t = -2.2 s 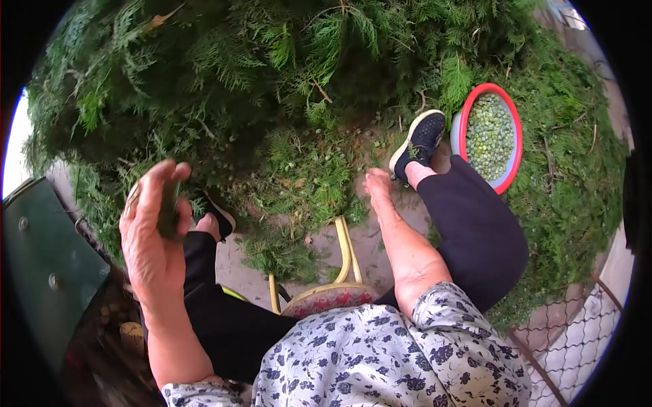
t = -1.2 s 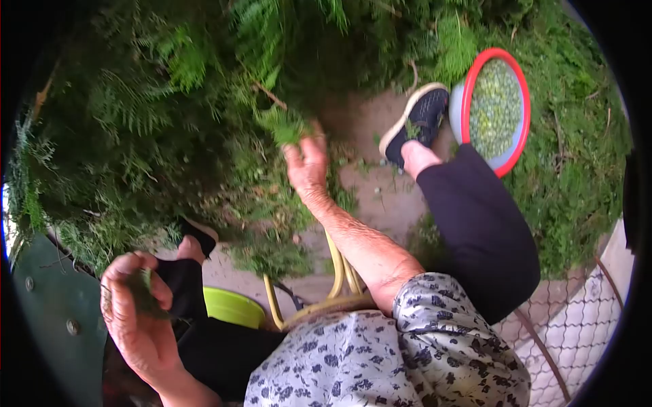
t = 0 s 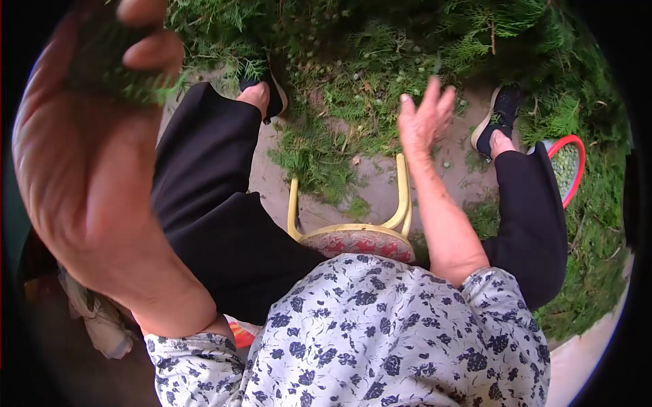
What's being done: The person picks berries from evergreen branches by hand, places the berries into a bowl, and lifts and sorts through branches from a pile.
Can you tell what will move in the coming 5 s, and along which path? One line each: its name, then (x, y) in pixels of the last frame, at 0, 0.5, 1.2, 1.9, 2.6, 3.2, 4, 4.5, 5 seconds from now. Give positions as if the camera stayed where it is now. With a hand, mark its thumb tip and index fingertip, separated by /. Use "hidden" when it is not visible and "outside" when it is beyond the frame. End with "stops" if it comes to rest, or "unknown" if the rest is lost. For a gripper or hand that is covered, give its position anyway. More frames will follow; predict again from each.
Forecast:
small bunch of evergreen sprigs: (114, 63) (65, 186) (76, 160) hidden hidden (382, 310) (340, 324) (350, 310) (329, 281)
evergreen sprig with berry cluster: hidden hidden hidden hidden (438, 85) (440, 305) (386, 330) (388, 308) (411, 292)
right hand: (404, 94)/(432, 81) (324, 180)/(316, 174) (348, 181)/(339, 171) (417, 161)/(435, 145) (455, 103)/(458, 107) (467, 349)/(482, 357) (407, 343)/(389, 325) (388, 316)/(383, 299) (415, 300)/(418, 281)

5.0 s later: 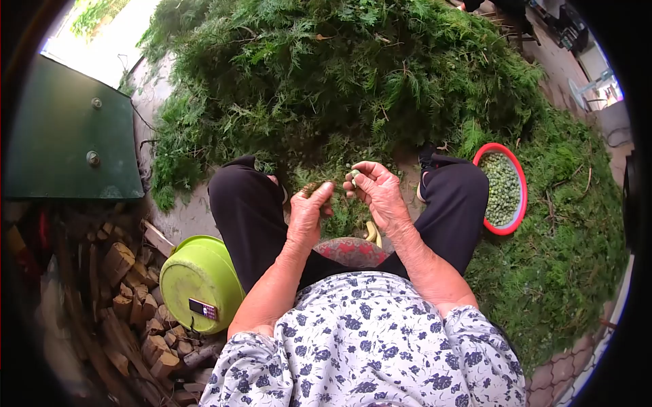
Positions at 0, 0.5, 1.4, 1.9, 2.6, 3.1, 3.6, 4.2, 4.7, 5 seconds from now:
small bunch of evergreen sprigs: (313, 189) (330, 193) (327, 205) (346, 237) hidden hidden hidden hidden hidden hidden
left hand: (330, 185)/(331, 185) (349, 193)/(346, 197) (331, 188)/(329, 191) (358, 220)/(356, 220) (258, 79)/(261, 79) (258, 80)/(264, 79) (258, 76)/(264, 76) (244, 84)/(251, 83) (242, 88)/(250, 87) (249, 82)/(257, 80)
right hand: (356, 175)/(354, 169) (347, 184)/(348, 173) (544, 173)/(532, 165) (488, 139)/(481, 134) (441, 149)/(438, 148) (409, 221)/(412, 223) (387, 207)/(387, 205) (339, 220)/(338, 219) (343, 207)/(340, 205) (383, 167)/(384, 166)

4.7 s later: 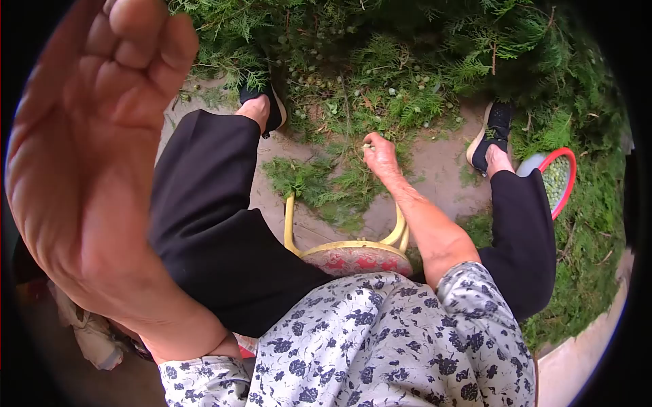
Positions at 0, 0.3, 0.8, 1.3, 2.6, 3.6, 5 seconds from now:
left hand: (70, 57)/(128, 0) (80, 23)/outside unknown
right hand: (368, 146)/(365, 140) (450, 131)/(451, 125) (432, 142)/(429, 135) (378, 146)/(380, 139) (368, 136)/(369, 130) (447, 149)/(451, 138) (600, 219)/(602, 202)

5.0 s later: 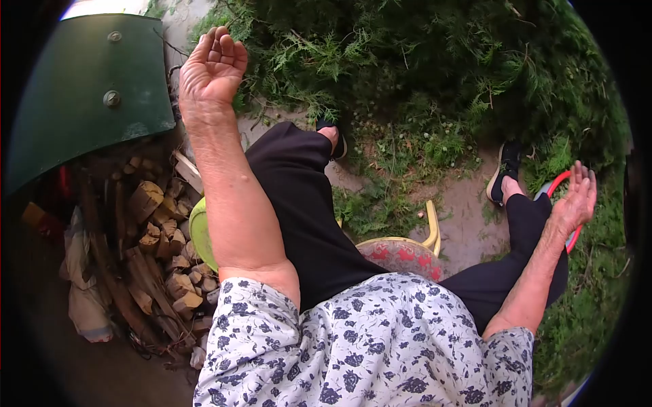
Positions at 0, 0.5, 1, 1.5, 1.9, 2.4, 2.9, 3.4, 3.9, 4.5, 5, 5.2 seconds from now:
left hand: (205, 36)/(212, 34) (196, 42)/(203, 37) (184, 43)/(192, 37) (183, 43)/(193, 36) (197, 32)/(207, 26) (101, 287)/(103, 263) (139, 314)/(138, 289) (203, 285)/(213, 260) (220, 277)/(228, 261) (233, 276)/(241, 254) (215, 298)/(219, 263) (220, 300)/(226, 264)
right hand: (589, 178)/(588, 169) (595, 162)/(588, 151) (468, 37)/(463, 34) (413, 59)/(382, 65) (449, 103)/(412, 104) (518, 152)/(491, 147) (546, 148)/(518, 141) (542, 158)/(518, 151) (537, 165)/(520, 160) (552, 178)/(539, 164) (544, 175)/(535, 164) (547, 175)/(537, 163)

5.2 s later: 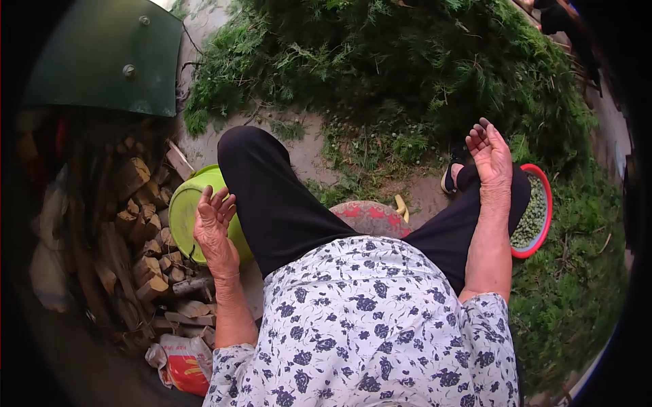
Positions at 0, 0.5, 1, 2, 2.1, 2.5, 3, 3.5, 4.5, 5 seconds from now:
left hand: (200, 204)/(211, 187) (179, 187)/(196, 165) (261, 157)/(257, 153) (275, 140)/(275, 143) (266, 127)/(265, 122) (269, 133)/(269, 129) (275, 119)/(275, 118) (299, 122)/(297, 119) (291, 116)/(292, 116) (268, 40)/(279, 41)
right hand: (491, 126)/(482, 121) (488, 122)/(479, 117) (452, 135)/(447, 133) (414, 163)/(413, 159) (414, 163)/(414, 159) (416, 160)/(415, 157) (416, 159)/(416, 157) (414, 157)/(413, 154) (409, 152)/(409, 148) (396, 122)/(391, 124)

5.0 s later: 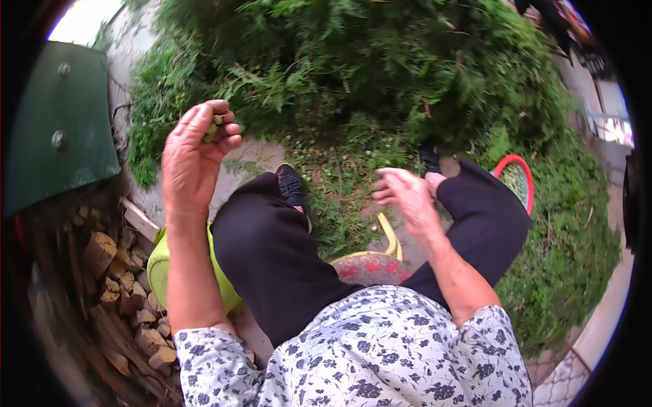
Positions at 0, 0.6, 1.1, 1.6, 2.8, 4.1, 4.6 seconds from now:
handful of green berries: (213, 128) (474, 209) (546, 244) hidden hidden hidden hidden
left hand: (204, 109)/(221, 104) (462, 253)/(476, 228) (462, 243)/(457, 213) (410, 267)/(417, 249) (439, 243)/(451, 228) (411, 150)/(417, 132) unknown
right hand: (388, 175)/(379, 173) (451, 210)/(428, 208) (566, 247)/(556, 228) (539, 269)/(534, 263) (478, 267)/(475, 266) (458, 162)/(462, 156) (454, 160)/(458, 156)

